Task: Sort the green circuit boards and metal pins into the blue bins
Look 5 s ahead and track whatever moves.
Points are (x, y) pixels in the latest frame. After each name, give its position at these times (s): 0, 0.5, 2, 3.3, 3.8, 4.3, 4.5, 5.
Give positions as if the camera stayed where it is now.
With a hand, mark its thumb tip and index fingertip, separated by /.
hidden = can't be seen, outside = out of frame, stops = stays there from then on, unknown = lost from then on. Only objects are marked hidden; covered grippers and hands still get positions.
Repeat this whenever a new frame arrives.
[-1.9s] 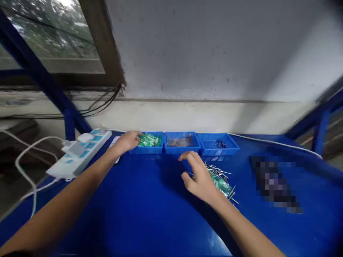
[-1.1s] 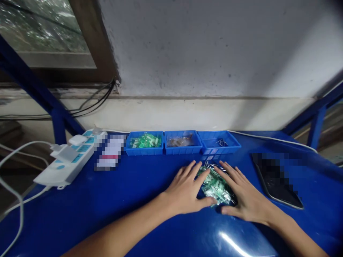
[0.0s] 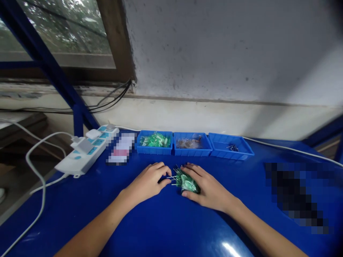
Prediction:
pile of metal pins and green bags: (186, 182) (188, 188) (192, 188) stops
metal pin: hidden (174, 172) (181, 171) (180, 174) (185, 176) (187, 168) (227, 141) hidden
left hand: (170, 179)/(170, 176) (169, 166)/(165, 174) (183, 177)/(184, 180) (174, 175)/(178, 178) (177, 179)/(179, 181) (172, 169)/(178, 170) (171, 171)/(176, 170) (166, 163)/(165, 168)
right hand: (185, 196)/(181, 168) (183, 181)/(181, 167) (187, 177)/(180, 176) (187, 187)/(185, 184) (187, 181)/(186, 177) (199, 169)/(197, 169) (229, 147)/(236, 142) (187, 176)/(185, 165)

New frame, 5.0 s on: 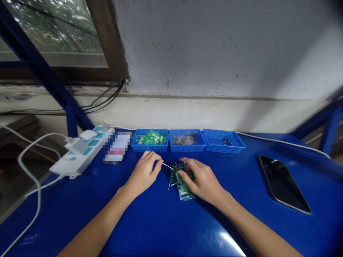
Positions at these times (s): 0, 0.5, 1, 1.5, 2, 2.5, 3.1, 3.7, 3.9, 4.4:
metal pin: (167, 166) (174, 172) (230, 140) hidden hidden hidden hidden hidden hidden hidden
metal pin: hidden hidden hidden (168, 165) (176, 169) (224, 131) hidden hidden hidden hidden
metal pin: hidden hidden hidden hidden hidden (172, 183) (168, 178) (172, 170) (176, 171) (224, 143)
left hand: (161, 160)/(161, 165) (168, 169)/(168, 179) (170, 173)/(172, 172) (161, 160)/(159, 168) (168, 168)/(171, 170) (172, 187)/(167, 181) (163, 174)/(163, 179) (171, 171)/(171, 173) (170, 171)/(172, 175) (174, 173)/(173, 175)
right hand: (181, 172)/(179, 161) (180, 175)/(178, 176) (235, 137)/(237, 136) (179, 172)/(178, 162) (183, 172)/(179, 172) (228, 138)/(232, 133) (187, 163)/(186, 159) (181, 174)/(179, 175) (181, 174)/(178, 173) (219, 143)/(222, 139)

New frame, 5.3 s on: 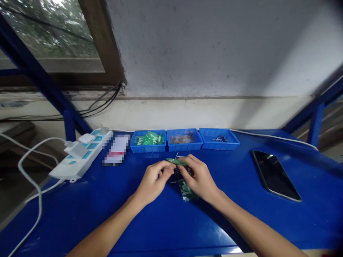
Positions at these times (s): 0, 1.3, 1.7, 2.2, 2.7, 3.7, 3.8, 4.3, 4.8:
pile of metal pins and green bags: (186, 186) (186, 186) (186, 186) (197, 177) (189, 174) (188, 179) stops
bag of green circuit boards: (177, 163) (133, 138) (147, 139) hidden hidden hidden hidden hidden hidden
bag of green circuit boards: hidden hidden hidden (190, 190) (179, 176) (185, 163) (184, 163) (179, 161) (192, 153)
left hand: (172, 166)/(176, 172) (129, 135)/(131, 135) (140, 139)/(141, 139) (191, 182)/(188, 174) (172, 171)/(176, 167) (172, 172)/(181, 177) (168, 171)/(178, 176) (172, 167)/(177, 160) (174, 170)/(180, 166)
right hand: (181, 166)/(176, 165) (174, 181)/(165, 168) (182, 171)/(175, 160) (197, 183)/(186, 165) (192, 179)/(185, 162) (189, 166)/(183, 161) (189, 166)/(182, 160) (183, 170)/(176, 165) (195, 151)/(195, 162)

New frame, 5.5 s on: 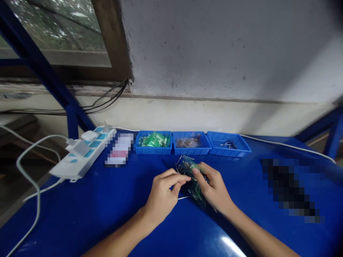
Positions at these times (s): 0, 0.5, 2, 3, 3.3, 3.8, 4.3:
bag of green circuit boards: (190, 168) (183, 173) (159, 139) stops
metal pin: hidden hidden hidden (176, 172) (176, 170) (184, 172) (186, 171)
left hand: (181, 179)/(192, 178) (181, 171)/(190, 169) (168, 163)/(178, 161) (171, 168)/(172, 168) (173, 167)/(174, 169) (177, 169)/(182, 165) (180, 170)/(179, 174)
right hand: (194, 169)/(191, 177) (197, 177)/(185, 167) (195, 168)/(192, 158) (186, 177)/(183, 168) (191, 172)/(187, 162) (188, 178)/(184, 169) (190, 177)/(186, 171)

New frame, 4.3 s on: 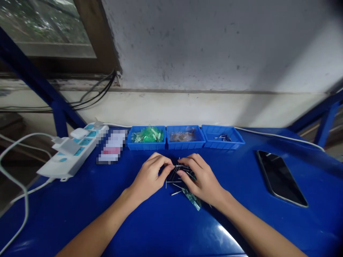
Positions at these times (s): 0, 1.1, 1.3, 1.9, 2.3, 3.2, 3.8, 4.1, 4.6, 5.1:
metal pin: hidden (168, 190) (170, 177) (174, 171) (174, 172) (203, 144) hidden hidden hidden hidden
metal pin: hidden hidden hidden hidden hidden hidden hidden (170, 180) (175, 169) (185, 162)
left hand: (171, 165)/(171, 170) (163, 184)/(164, 187) (165, 173)/(166, 177) (170, 167)/(168, 176) (172, 168)/(167, 179) (174, 165)/(170, 171) (167, 168)/(174, 165) (167, 176)/(165, 179) (172, 172)/(173, 172) (171, 167)/(176, 168)
right hand: (181, 171)/(178, 166) (188, 159)/(193, 148) (178, 175)/(176, 164) (180, 171)/(178, 172) (179, 174)/(177, 175) (208, 148)/(210, 150) (197, 166)/(191, 164) (189, 166)/(185, 162) (184, 167)/(183, 170) (194, 162)/(194, 166)

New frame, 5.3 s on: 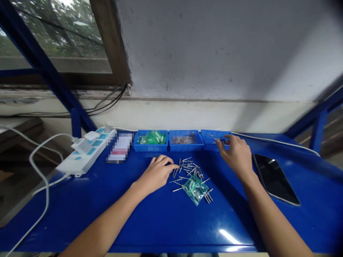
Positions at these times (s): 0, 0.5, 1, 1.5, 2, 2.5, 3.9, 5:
metal pin: hidden (175, 165) (177, 168) (178, 165) (224, 133) hidden hidden hidden
metal pin: hidden hidden hidden hidden (172, 166) (180, 168) hidden hidden
left hand: (171, 170)/(179, 168) (171, 164)/(173, 166) (173, 162)/(175, 165) (170, 160)/(175, 160) (169, 167)/(173, 164) (176, 167)/(179, 160) (172, 173)/(172, 173) (178, 172)/(179, 174)
right hand: (217, 142)/(221, 140) (181, 168)/(179, 169) (183, 171)/(181, 174) (181, 170)/(180, 167) (221, 141)/(226, 133) (183, 170)/(179, 168) (184, 172)/(180, 164) (200, 153)/(200, 147)

